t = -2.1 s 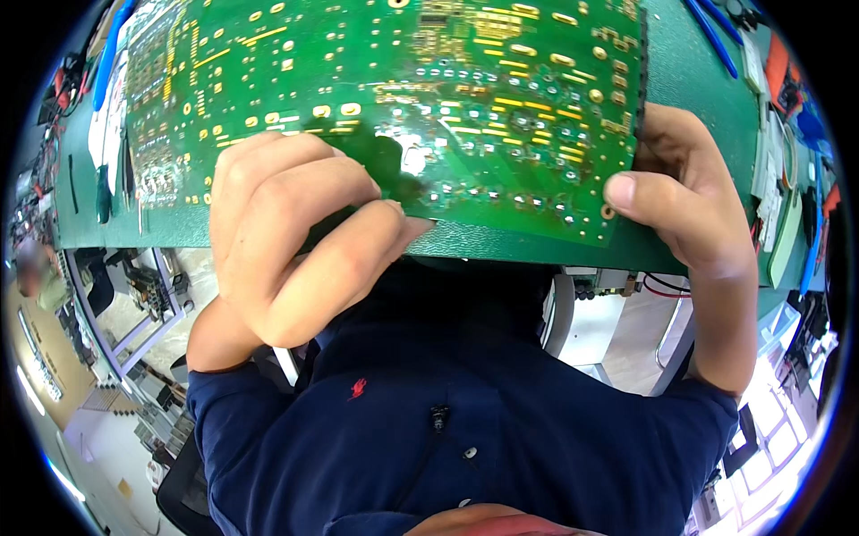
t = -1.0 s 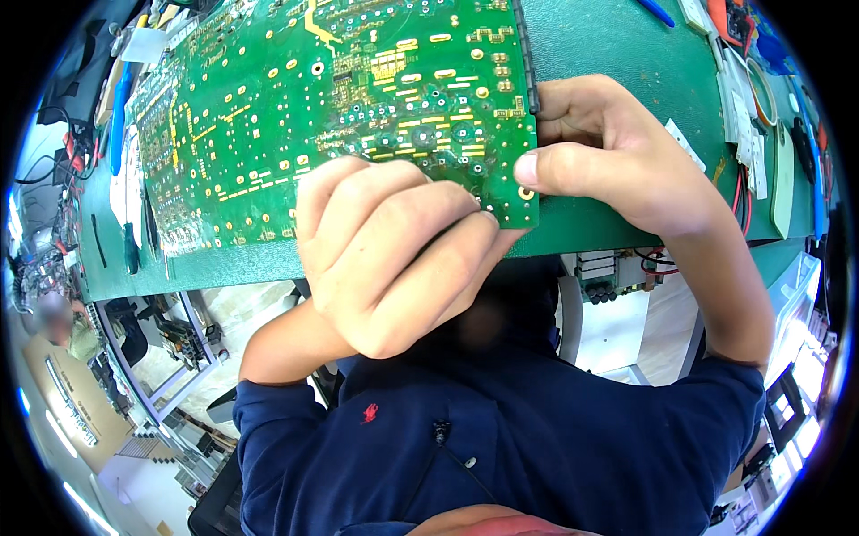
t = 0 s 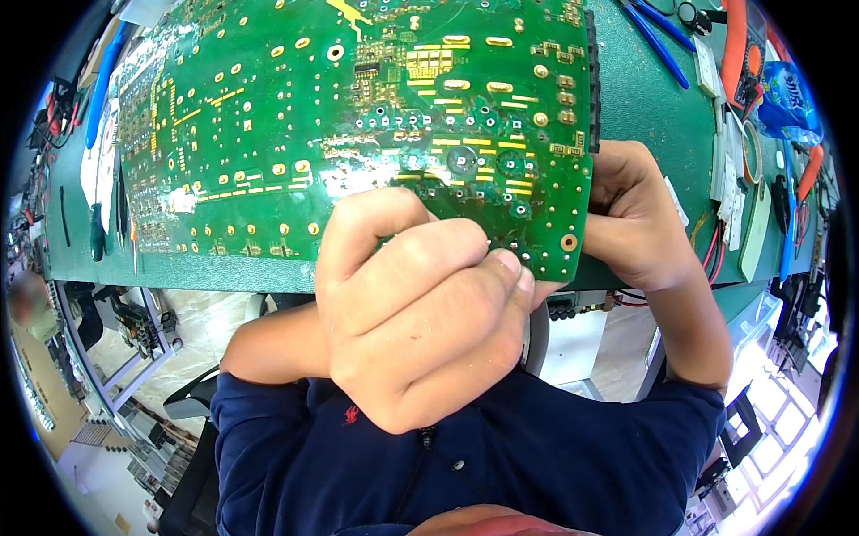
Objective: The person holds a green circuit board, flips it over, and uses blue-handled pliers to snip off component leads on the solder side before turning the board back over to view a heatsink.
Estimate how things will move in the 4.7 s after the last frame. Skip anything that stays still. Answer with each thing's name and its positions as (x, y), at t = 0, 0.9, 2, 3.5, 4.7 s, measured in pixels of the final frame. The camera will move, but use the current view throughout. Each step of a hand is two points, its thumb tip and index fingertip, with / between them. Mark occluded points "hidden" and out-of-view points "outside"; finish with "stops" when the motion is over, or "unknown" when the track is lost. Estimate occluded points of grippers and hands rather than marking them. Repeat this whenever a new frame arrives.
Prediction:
green circuit board with heatsinks: (336, 107) (343, 110) (343, 110) (309, 82) (305, 80)
left hand: (527, 273)/(530, 284) (534, 277)/(533, 284) (529, 279)/(533, 286) (519, 273)/(524, 291) (532, 327)/(526, 322)
right hand: (542, 221)/(505, 175) (539, 203)/(508, 164) (538, 220)/(508, 174) (522, 199)/(485, 187) (558, 178)/(534, 144)

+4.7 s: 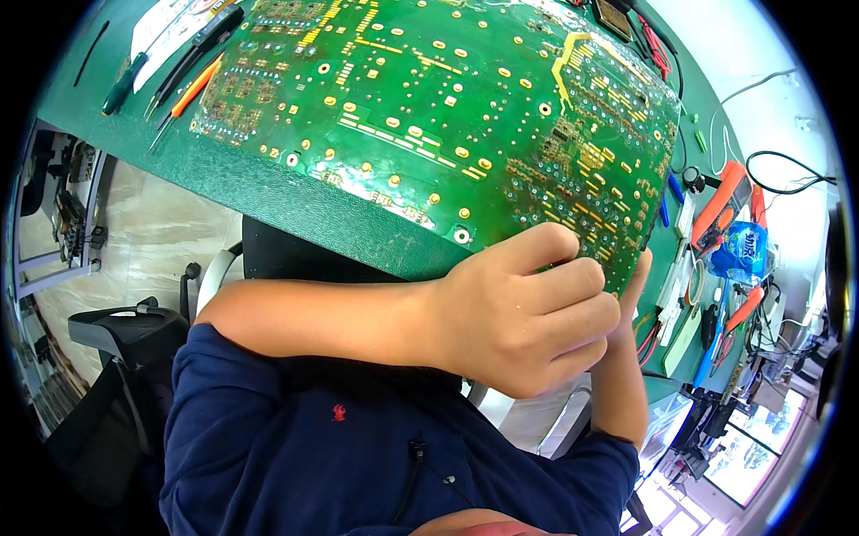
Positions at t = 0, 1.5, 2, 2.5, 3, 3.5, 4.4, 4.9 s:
green circuit board with heatsinks: (463, 100) (467, 87) (520, 71) (541, 49) (556, 28) (544, 19) stops
left hand: (560, 338)/(570, 328) (424, 134)/(472, 108) (517, 59)/(554, 34) (639, 26)/(644, 4) (637, 10)/outside (611, 9)/outside (615, 13)/outside (586, 7)/outside
right hand: (580, 255)/(574, 229) (563, 252)/(570, 230) (621, 235)/(606, 203) (647, 184)/(608, 143) (657, 168)/(627, 125) (651, 151)/(634, 115) (642, 130)/(639, 114) (627, 228)/(613, 204)

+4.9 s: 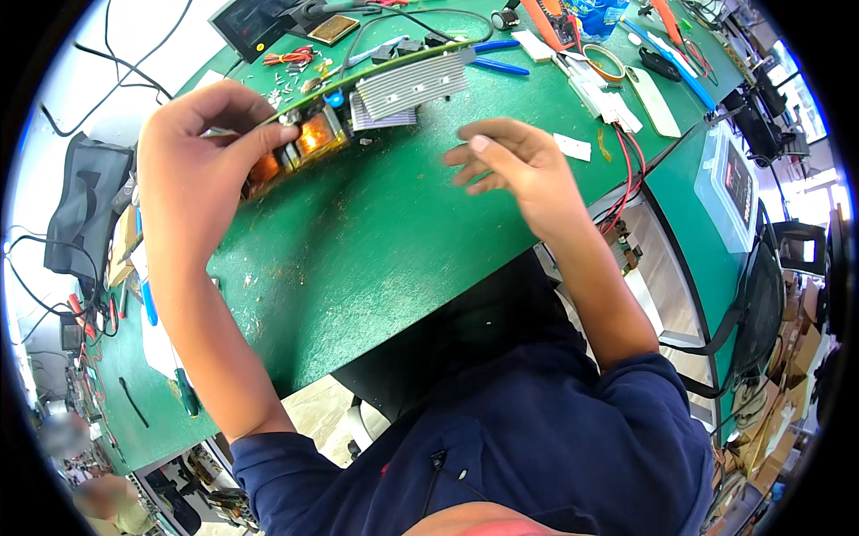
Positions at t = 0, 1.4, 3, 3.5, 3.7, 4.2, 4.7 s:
green circuit board with heatsinks: (295, 121) (344, 224) (329, 211) stops
blue-handled cutting pliers: (494, 56) (494, 56) (494, 56) (494, 56) (494, 56) (494, 56) (477, 52)
left hand: (279, 131)/(265, 123) (366, 295)/(370, 282) (237, 365)/(220, 361) (246, 355)/(242, 359) (251, 364)/(247, 366) (259, 376)/(247, 370) (291, 388)/(253, 396)
right hand: (473, 141)/(458, 136) (509, 125)/(513, 117) (526, 109)/(524, 104) (517, 110)/(516, 103) (514, 111)/(513, 106) (513, 106)/(512, 99) (487, 65)/(496, 46)

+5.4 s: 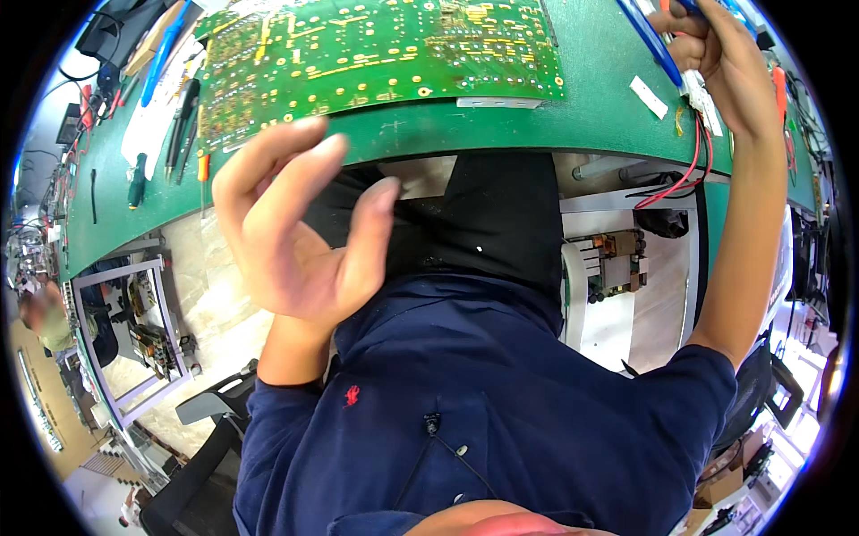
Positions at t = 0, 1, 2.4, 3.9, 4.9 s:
green circuit board with heatsinks: (369, 40) (369, 40) (412, 67) (419, 70) (417, 72)
blue-handled cutting pliers: (667, 27) (599, 62) (604, 47) (574, 35) (575, 30)
left hand: (377, 181)/(319, 133) (585, 190)/(568, 112) (492, 121)/(475, 69) (493, 122)/(474, 74) (492, 133)/(476, 69)
right hand: outside/(668, 6) (751, 68)/(630, 83) (638, 30)/outside (617, 60)/(602, 38) (609, 46)/(588, 43)

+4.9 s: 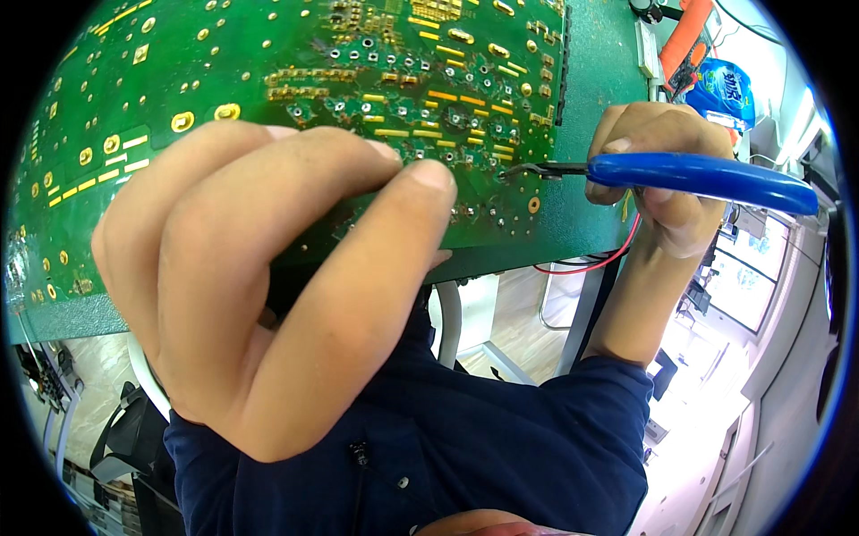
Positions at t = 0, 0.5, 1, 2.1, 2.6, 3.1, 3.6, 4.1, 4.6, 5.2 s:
green circuit board with heatsinks: (275, 67) (267, 66) (254, 66) (226, 67) (235, 76) (236, 73) (236, 76) (246, 84) stops
blue-handled cutting pliers: (644, 174) (632, 169) (632, 144) (624, 128) (627, 155) (627, 169) (628, 198) (627, 183) (626, 224) (632, 200)
left hand: (388, 255)/(396, 171) (401, 250)/(411, 160) (391, 230)/(397, 147) (384, 225)/(400, 134) (387, 226)/(398, 129) (395, 230)/(387, 121) (393, 227)/(386, 117) (393, 230)/(385, 111) (389, 236)/(385, 109) (387, 233)/(377, 107)
right hand: (654, 193)/(609, 135) (642, 180)/(600, 138) (636, 156)/(590, 111) (629, 143)/(577, 106) (639, 169)/(592, 126) (627, 176)/(605, 142) (625, 211)/(611, 161) (628, 193)/(608, 152) (621, 225)/(613, 202) (635, 206)/(614, 161)

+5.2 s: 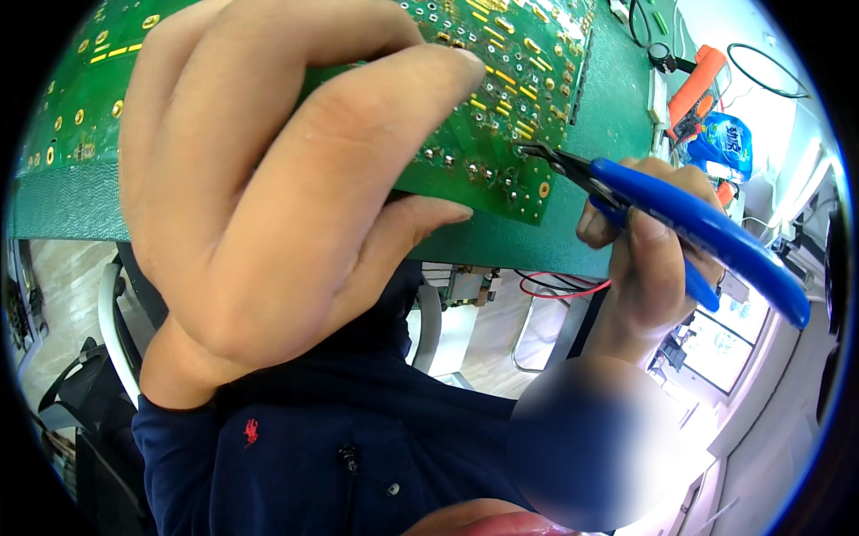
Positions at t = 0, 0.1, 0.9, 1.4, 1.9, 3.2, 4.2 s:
green circuit board with heatsinks: (309, 20) (312, 21) (286, 23) (296, 29) (301, 26) (311, 26) (298, 23)
blue-handled cutting pliers: (638, 204) (639, 205) (638, 228) (639, 209) (649, 173) (636, 126) (651, 147)
left hand: (400, 196)/(434, 53) (401, 197)/(436, 53) (423, 198)/(451, 62) (405, 190)/(441, 59) (418, 187)/(452, 51) (416, 201)/(455, 64) (407, 196)/(441, 61)
right hand: (641, 207)/(623, 168) (645, 207)/(623, 167) (629, 220)/(621, 206) (641, 221)/(616, 183) (654, 172)/(619, 134) (678, 44)/(610, 51) (676, 85)/(624, 95)

